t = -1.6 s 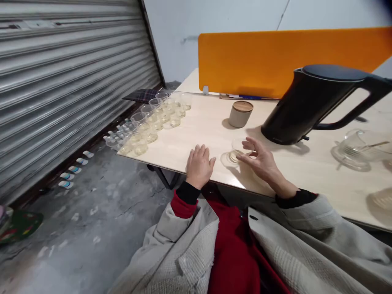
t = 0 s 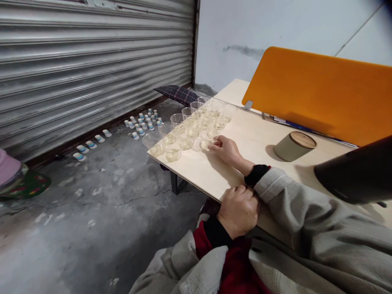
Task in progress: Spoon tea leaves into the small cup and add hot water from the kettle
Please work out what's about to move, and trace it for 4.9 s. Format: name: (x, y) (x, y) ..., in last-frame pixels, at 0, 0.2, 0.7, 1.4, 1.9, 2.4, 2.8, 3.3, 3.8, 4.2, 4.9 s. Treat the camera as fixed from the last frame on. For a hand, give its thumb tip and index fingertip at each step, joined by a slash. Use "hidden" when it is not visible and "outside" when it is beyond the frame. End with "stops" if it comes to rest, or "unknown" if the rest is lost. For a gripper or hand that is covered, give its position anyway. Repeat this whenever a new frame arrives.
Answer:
clear plastic cup of tea: (206, 140) (205, 139) (204, 137) (203, 132) stops
small clear plastic cup: hidden hidden hidden hidden hidden outside outside outside (292, 176) (285, 172) (291, 172)
left hand: (259, 204)/(254, 204) (258, 203)/(255, 203) (258, 204)/(254, 205) (254, 198)/(255, 193) (255, 195)/(257, 191) (254, 193)/(259, 190) (255, 194)/(259, 189) (257, 196)/(259, 191) (256, 197)/(256, 191) stops
right hand: (209, 146)/(212, 142) (207, 145)/(211, 140) (207, 144)/(210, 140) (288, 198)/(281, 188) outside outside outside outside (295, 178)/(289, 182) (286, 174)/(281, 178) unknown

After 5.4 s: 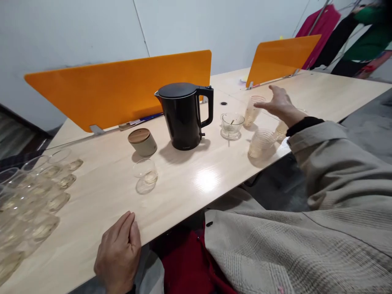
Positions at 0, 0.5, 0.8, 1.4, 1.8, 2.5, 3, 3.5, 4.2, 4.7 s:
stack of clear plastic cups: (253, 111) (252, 111) (254, 114) (262, 123) (248, 136) stops
grey-green ceramic tea canister: (143, 144) (143, 144) (143, 144) (143, 144) (143, 144) (143, 144) (145, 142) (152, 140) (159, 142) (157, 199)
round wooden lid: (139, 136) (139, 136) (139, 136) (139, 136) (139, 136) (139, 136) (143, 132) (151, 129) (159, 133) (155, 194)
left hand: (133, 223)/(135, 212) (134, 224)/(135, 210) (134, 223)/(134, 212) (134, 222)/(134, 213) (134, 223)/(135, 214) (140, 216)/(141, 209) (143, 212)/(141, 204) (145, 193)/(135, 178) (147, 191)/(138, 178) (168, 217)/(142, 192)
right hand: (254, 105)/(271, 87) (248, 111)/(261, 95) (251, 115)/(264, 97) (262, 123)/(278, 102) (240, 131)/(242, 109) (134, 146)/(137, 127) (138, 142)/(139, 124) (144, 140)/(144, 118) (155, 146)/(153, 119) (152, 212)/(140, 180)

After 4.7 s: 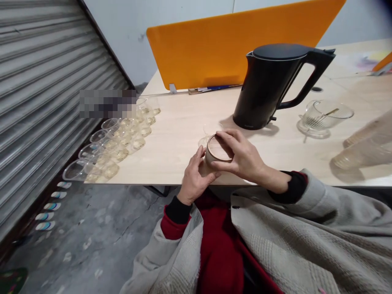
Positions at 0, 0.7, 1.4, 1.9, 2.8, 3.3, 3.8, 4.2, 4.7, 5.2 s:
round wooden lid: (220, 149) (214, 151) (252, 148) (256, 147) stops
long golden spoon: (326, 114) (326, 114) (326, 114) (326, 114) (364, 103) (292, 131) (229, 155) (227, 157) (240, 144) (232, 147)
left hand: (220, 172)/(204, 145) (222, 167)/(208, 142) (228, 172)/(209, 147) (223, 169)/(206, 146) (227, 172)/(207, 146) (229, 174)/(208, 145) stops
right hand: (211, 162)/(211, 133) (203, 162)/(209, 139) (242, 153)/(248, 137) (310, 124)/(335, 114) outside/(384, 111) unknown

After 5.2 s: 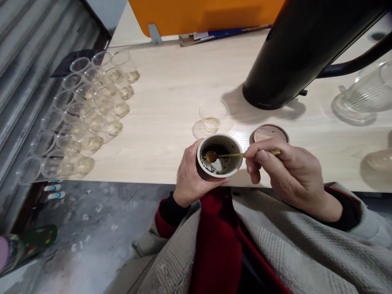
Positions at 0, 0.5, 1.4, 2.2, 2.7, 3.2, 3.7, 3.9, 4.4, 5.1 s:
long golden spoon: (241, 154) (233, 154) (238, 145) (241, 148) (240, 153) (253, 141) (254, 146) (249, 144) (242, 151) (237, 155)
right hand: (257, 155)/(246, 159) (244, 162)/(235, 169) (255, 135)/(253, 146) (260, 149)/(250, 150) (253, 155)/(247, 163) (261, 146)/(252, 149) (262, 148)/(253, 151) (257, 147)/(248, 152) (250, 159)/(238, 164) (244, 154)/(237, 161)

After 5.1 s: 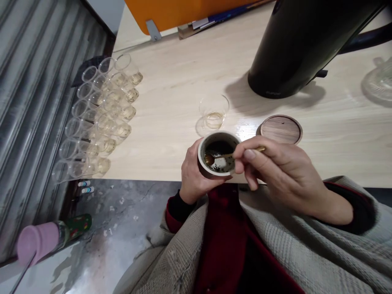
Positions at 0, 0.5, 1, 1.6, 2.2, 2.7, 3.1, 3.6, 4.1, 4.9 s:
long golden spoon: (233, 154) (268, 134) (237, 111) (359, 81) outside outside stops
left hand: (234, 177)/(205, 139) (233, 177)/(205, 139) (231, 174)/(204, 139) (230, 173)/(203, 139) (226, 167)/(202, 138) (228, 169)/(203, 137) (230, 172)/(205, 139) stops
right hand: (242, 152)/(236, 160) (307, 119)/(302, 128) (249, 118)/(238, 122) outside outside outside (292, 126)/(288, 114) (298, 126)/(282, 121) (292, 118)/(283, 117) (305, 112)/(301, 118)

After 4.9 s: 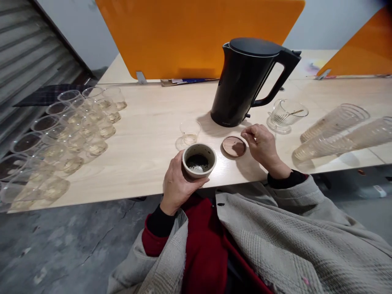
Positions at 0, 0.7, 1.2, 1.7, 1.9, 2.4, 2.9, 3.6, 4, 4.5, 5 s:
grey-green ceramic tea canister: (199, 163) (199, 162) (199, 162) (199, 163) (200, 162) (200, 161) (201, 164) (199, 166) (197, 165) (151, 127) (183, 109)
round wooden lid: (234, 146) (234, 146) (234, 146) (234, 146) (234, 146) (234, 146) (233, 146) (201, 161) (199, 161) (147, 117) (182, 99)
left hand: (207, 177)/(187, 150) (207, 177)/(187, 150) (207, 177)/(187, 150) (208, 177)/(188, 150) (207, 177)/(188, 150) (207, 177)/(187, 150) (209, 179)/(189, 151) (211, 179)/(190, 150) (213, 178)/(189, 148) (169, 135)/(141, 116) (191, 115)/(181, 98)
right hand: (245, 134)/(244, 137) (238, 137)/(238, 141) (236, 139)/(237, 143) (230, 125)/(228, 128) (205, 115)/(204, 120) (191, 122)/(192, 124) (226, 154)/(228, 131) (196, 183)/(188, 146) (194, 184)/(185, 148) (242, 148)/(234, 135) (240, 150)/(233, 147)

